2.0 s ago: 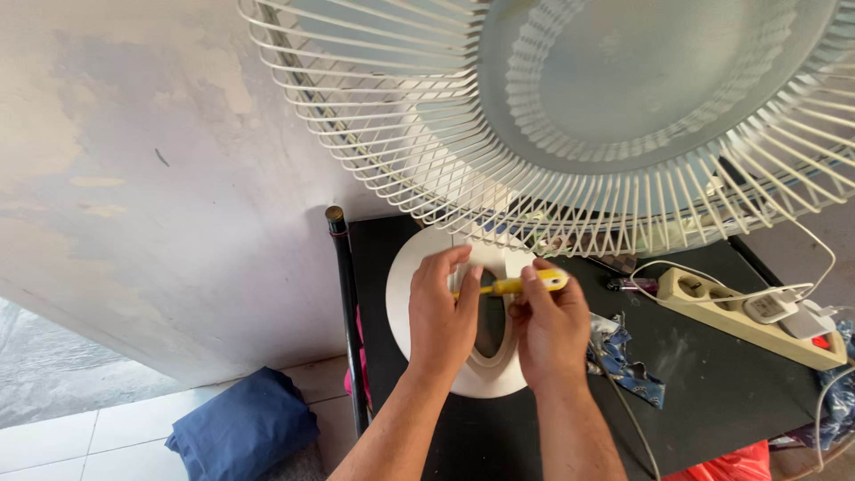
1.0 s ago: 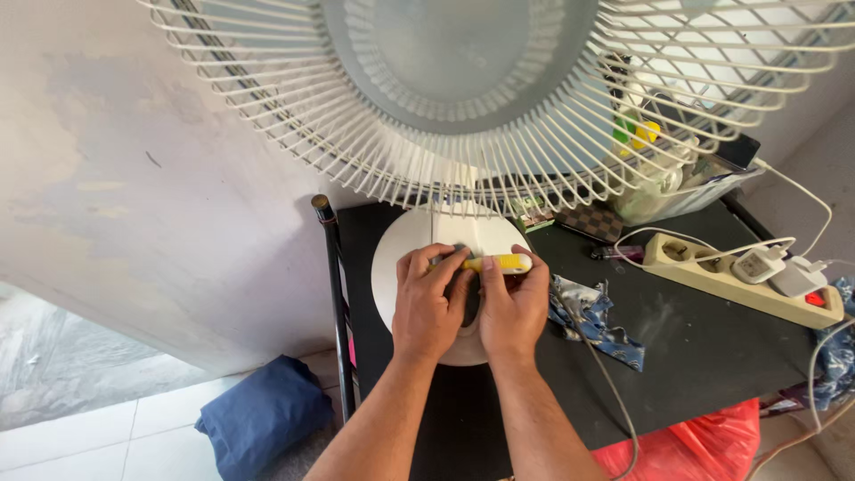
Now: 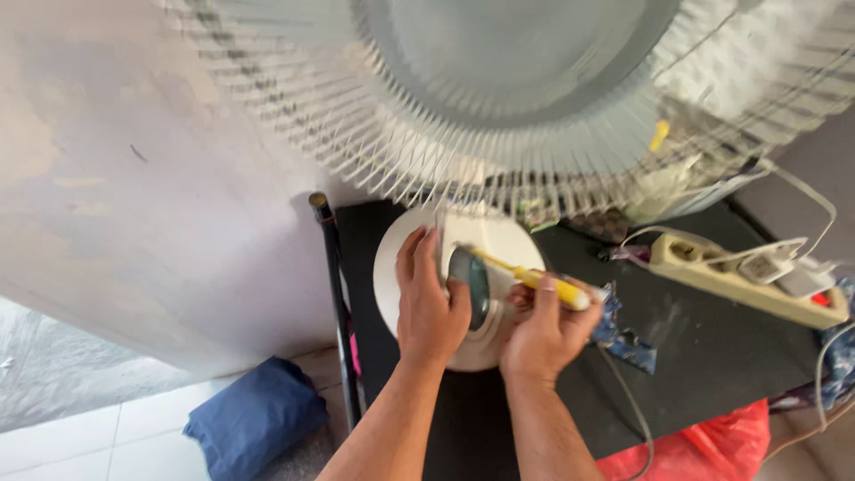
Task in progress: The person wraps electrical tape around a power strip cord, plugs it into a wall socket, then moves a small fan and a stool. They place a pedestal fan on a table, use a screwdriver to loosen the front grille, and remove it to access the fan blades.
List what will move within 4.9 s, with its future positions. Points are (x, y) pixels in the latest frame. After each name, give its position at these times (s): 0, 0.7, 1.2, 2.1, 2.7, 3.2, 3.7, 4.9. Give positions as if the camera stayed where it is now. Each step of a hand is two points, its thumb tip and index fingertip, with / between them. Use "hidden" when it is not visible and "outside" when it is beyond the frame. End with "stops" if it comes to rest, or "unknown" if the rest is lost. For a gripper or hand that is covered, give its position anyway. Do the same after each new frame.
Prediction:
yellow-handled screwdriver: (532, 278) (516, 280) (515, 278) (509, 273) (513, 296) (513, 300) (515, 308) (515, 312)
left hand: (450, 276)/(433, 228) (489, 286)/(438, 228) (489, 291)/(435, 233) (500, 288)/(509, 267) (496, 297)/(515, 273) (495, 295)/(511, 273) (498, 308)/(519, 280) (499, 324)/(515, 286)
right hand: (547, 281)/(565, 278) (510, 280)/(532, 280) (505, 287)/(525, 280) (508, 285)/(517, 274) (507, 306)/(523, 287) (506, 307)/(521, 290) (511, 315)/(526, 294) (511, 326)/(528, 305)

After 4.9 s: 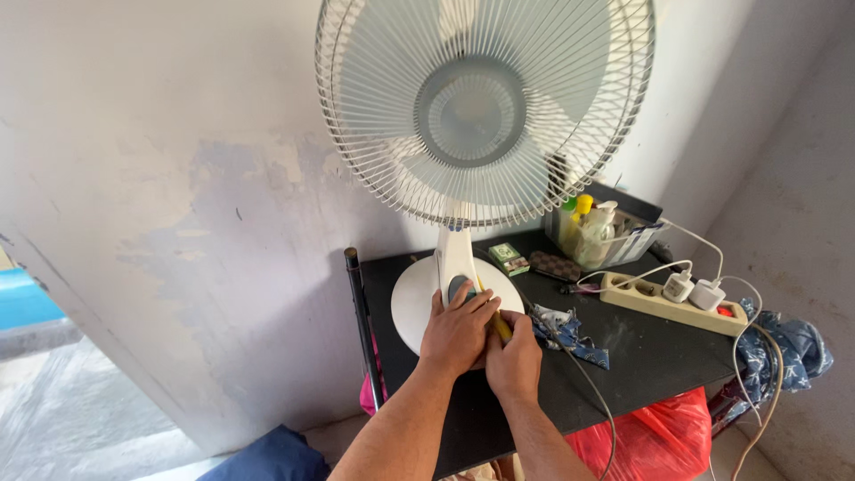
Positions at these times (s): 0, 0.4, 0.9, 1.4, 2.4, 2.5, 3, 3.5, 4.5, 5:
yellow-handled screwdriver: (497, 322) (498, 322) (498, 322) (498, 314) (583, 282) (584, 271) (617, 247) outside outside (691, 92)
white wire front fan grille with blue rim: (469, 112) (469, 112) (469, 112) (469, 112) (469, 112) (474, 119) (478, 95) outside outside outside
left hand: (486, 332)/(496, 303) (488, 327)/(497, 301) (488, 324)/(495, 301) (481, 317)/(477, 283) (447, 265)/(460, 259) (440, 252)/(457, 244) (444, 243)/(455, 233) (386, 225)/(411, 213) (393, 240)/(415, 237) (369, 287)/(413, 266)
right hand: (495, 331)/(506, 317) (495, 328)/(506, 316) (494, 327)/(506, 316) (497, 329)/(508, 317) (613, 286)/(597, 290) (607, 267)/(590, 271) (612, 231)/(611, 231) outside outside (647, 124)/(645, 106)

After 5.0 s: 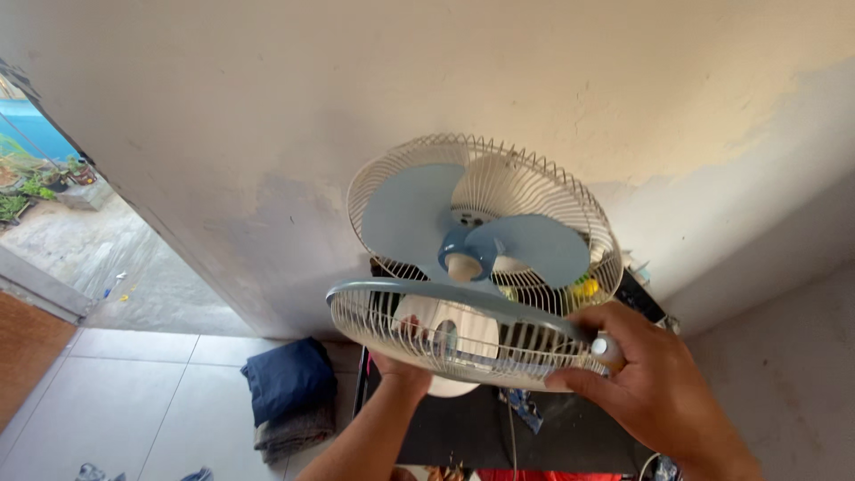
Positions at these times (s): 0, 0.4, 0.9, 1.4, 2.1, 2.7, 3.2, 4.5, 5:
yellow-handled screwdriver: (604, 351) (576, 433) (583, 435) (568, 447) (544, 426) (547, 414) (537, 441) (327, 398) (303, 393)
white wire front fan grille with blue rim: (461, 345) (448, 410) (444, 403) (430, 394) (427, 398) (430, 408) (430, 408) (246, 371) (264, 374)
left hand: (362, 329)/(406, 310) (343, 354)/(372, 338) (361, 383)/(366, 342) (354, 362)/(349, 337) (343, 372)/(342, 355) (358, 373)/(338, 357) (359, 368)/(357, 364) (190, 453)/(186, 441) (246, 420)/(225, 425)
right hand: (548, 371)/(577, 331) (553, 452)/(552, 424) (548, 430)/(537, 422) (528, 434)/(512, 416) (532, 423)/(537, 409) (524, 404)/(537, 412) (515, 428)/(520, 421) (321, 405)/(340, 381) (289, 401)/(308, 384)

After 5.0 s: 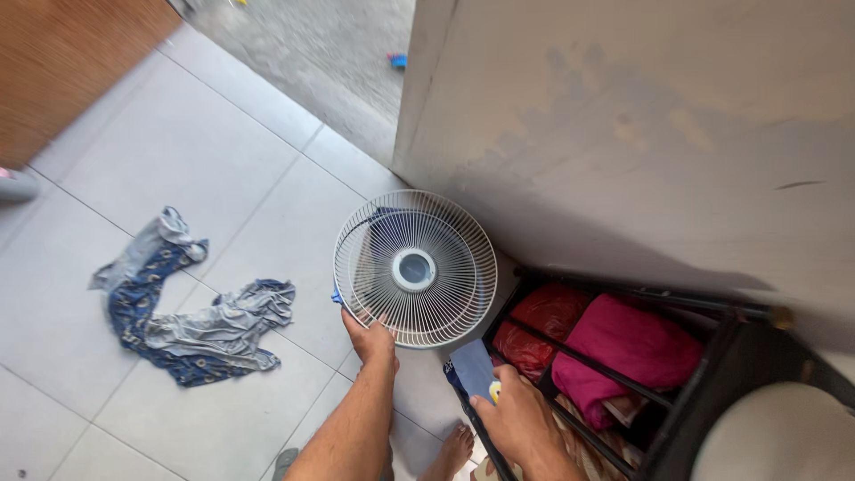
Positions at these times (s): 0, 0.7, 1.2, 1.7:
yellow-handled screwdriver: (497, 394) (484, 363) (561, 425) outside
left hand: (379, 324)/(349, 307) (381, 319)/(360, 329) (537, 427)/(536, 428) outside
right hand: (477, 399)/(500, 373) (463, 359)/(476, 354) (593, 418)/(576, 412) outside

